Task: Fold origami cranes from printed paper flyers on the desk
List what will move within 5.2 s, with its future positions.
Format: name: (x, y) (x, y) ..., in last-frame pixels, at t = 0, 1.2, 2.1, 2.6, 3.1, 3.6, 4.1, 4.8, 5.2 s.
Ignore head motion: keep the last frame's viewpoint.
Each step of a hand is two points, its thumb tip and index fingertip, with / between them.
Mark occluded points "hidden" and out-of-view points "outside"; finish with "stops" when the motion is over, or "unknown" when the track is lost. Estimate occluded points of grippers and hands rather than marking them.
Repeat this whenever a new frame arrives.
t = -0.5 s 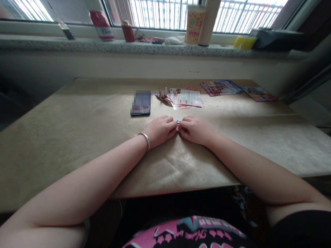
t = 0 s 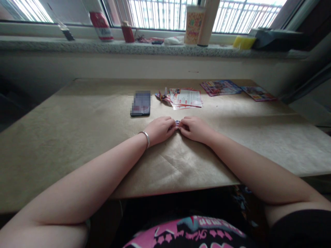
left hand: (177, 128)/(173, 129) (175, 126)/(171, 128) (174, 130)/(177, 129) (175, 129)/(175, 130) (174, 129)/(179, 128) (174, 129)/(177, 130) (175, 129)/(178, 129) (173, 130)/(176, 130) (168, 131)/(173, 132)

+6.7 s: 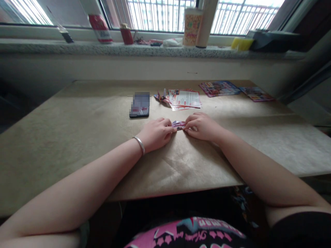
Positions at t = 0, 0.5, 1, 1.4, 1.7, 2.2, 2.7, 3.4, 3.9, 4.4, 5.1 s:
folded printed paper flyer: (178, 125) (177, 125) (176, 128) (174, 130) (173, 130) (173, 129) (172, 130) (174, 130) stops
left hand: (171, 133)/(175, 132) (171, 131)/(176, 129) (168, 129)/(173, 128) (170, 129)/(173, 127) (174, 134)/(175, 126) (176, 142)/(174, 130) (168, 136)/(175, 130) (169, 132)/(172, 133) (173, 133)/(169, 133) (172, 132)/(172, 132) (173, 129)/(169, 131)
right hand: (186, 130)/(184, 132) (185, 129)/(182, 130) (183, 131)/(178, 131) (184, 129)/(177, 126) (182, 130)/(177, 128) (181, 130)/(175, 129) (181, 131)/(176, 130) (177, 133)/(178, 133) (177, 132)/(178, 132) (176, 131)/(175, 132) (177, 130)/(181, 132)

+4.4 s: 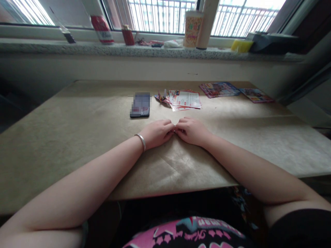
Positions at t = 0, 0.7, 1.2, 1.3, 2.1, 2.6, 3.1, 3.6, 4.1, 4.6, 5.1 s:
right hand: (176, 131)/(175, 132) (177, 130)/(181, 132) (176, 130)/(181, 132) (177, 130)/(180, 130) (179, 130)/(178, 130) (178, 129)/(177, 130) (180, 131)/(179, 132) (181, 131)/(178, 133) (181, 132)/(179, 133) stops

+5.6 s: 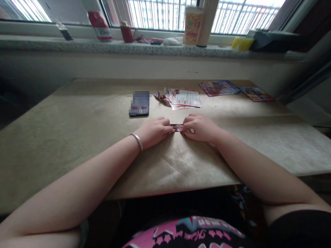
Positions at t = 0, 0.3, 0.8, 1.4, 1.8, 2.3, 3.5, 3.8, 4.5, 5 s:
left hand: (170, 131)/(174, 133) (170, 130)/(176, 132) (172, 130)/(174, 131) (170, 131)/(172, 132) (166, 132)/(170, 133) (167, 130)/(171, 131) (169, 131)/(175, 130) (171, 129)/(176, 124) (173, 128)/(175, 127) (173, 125)/(173, 127)
right hand: (184, 132)/(182, 133) (183, 131)/(180, 132) (181, 130)/(178, 132) (182, 130)/(178, 132) (182, 130)/(179, 132) (183, 130)/(179, 131) (180, 130)/(179, 129) (180, 129)/(179, 129) (180, 127)/(179, 127) (179, 123)/(178, 125)

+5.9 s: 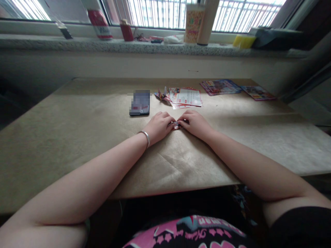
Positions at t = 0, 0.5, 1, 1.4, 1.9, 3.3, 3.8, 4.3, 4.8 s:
left hand: (175, 124)/(174, 124) (174, 126)/(175, 125) (175, 127)/(174, 128) (175, 127)/(173, 128) (175, 127)/(174, 128) (174, 127)/(172, 127) (169, 124)/(169, 126) (163, 125)/(163, 126) (176, 129)/(178, 128)
right hand: (179, 122)/(177, 123) (180, 125)/(180, 124) (179, 127)/(180, 127) (179, 127)/(180, 127) (178, 127)/(179, 127) (179, 126)/(181, 127) (185, 125)/(186, 126) (185, 124)/(185, 125) (181, 124)/(180, 124)

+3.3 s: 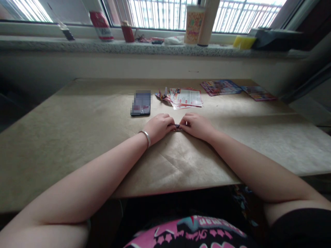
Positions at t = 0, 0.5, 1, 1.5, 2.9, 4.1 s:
left hand: (175, 127)/(172, 127) (170, 124)/(170, 126) (164, 125)/(164, 126) (177, 129)/(178, 129) (173, 123)/(172, 125) (176, 128)/(175, 127)

